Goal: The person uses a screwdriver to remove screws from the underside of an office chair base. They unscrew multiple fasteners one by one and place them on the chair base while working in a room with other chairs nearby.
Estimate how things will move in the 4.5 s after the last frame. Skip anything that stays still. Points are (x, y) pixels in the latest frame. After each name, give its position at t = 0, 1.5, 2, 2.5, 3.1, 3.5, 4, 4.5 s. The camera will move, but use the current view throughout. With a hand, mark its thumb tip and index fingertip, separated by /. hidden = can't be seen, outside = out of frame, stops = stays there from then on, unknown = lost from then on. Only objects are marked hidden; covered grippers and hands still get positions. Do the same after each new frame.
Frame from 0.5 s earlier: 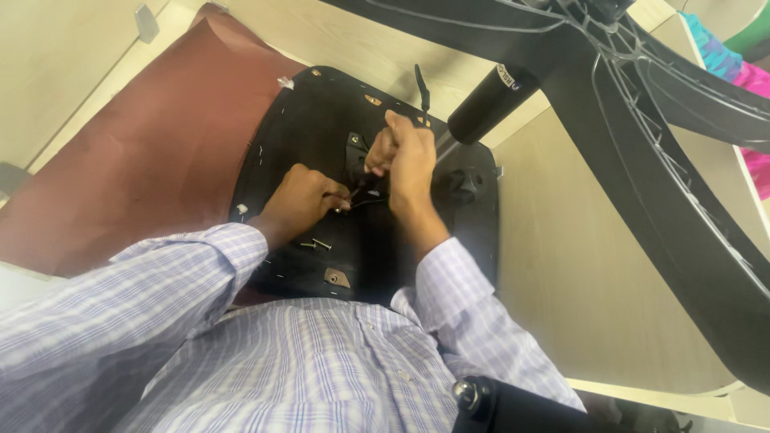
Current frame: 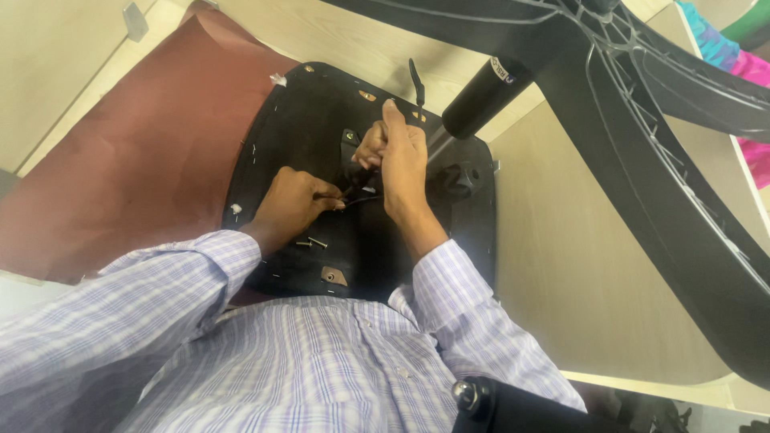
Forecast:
right hand: (393, 100)/(391, 156) (361, 102)/(392, 152) (376, 111)/(363, 147) (393, 122)/(393, 169) (385, 122)/(373, 157) (383, 121)/(368, 150) (391, 125)/(372, 156) (387, 119)/(409, 164)

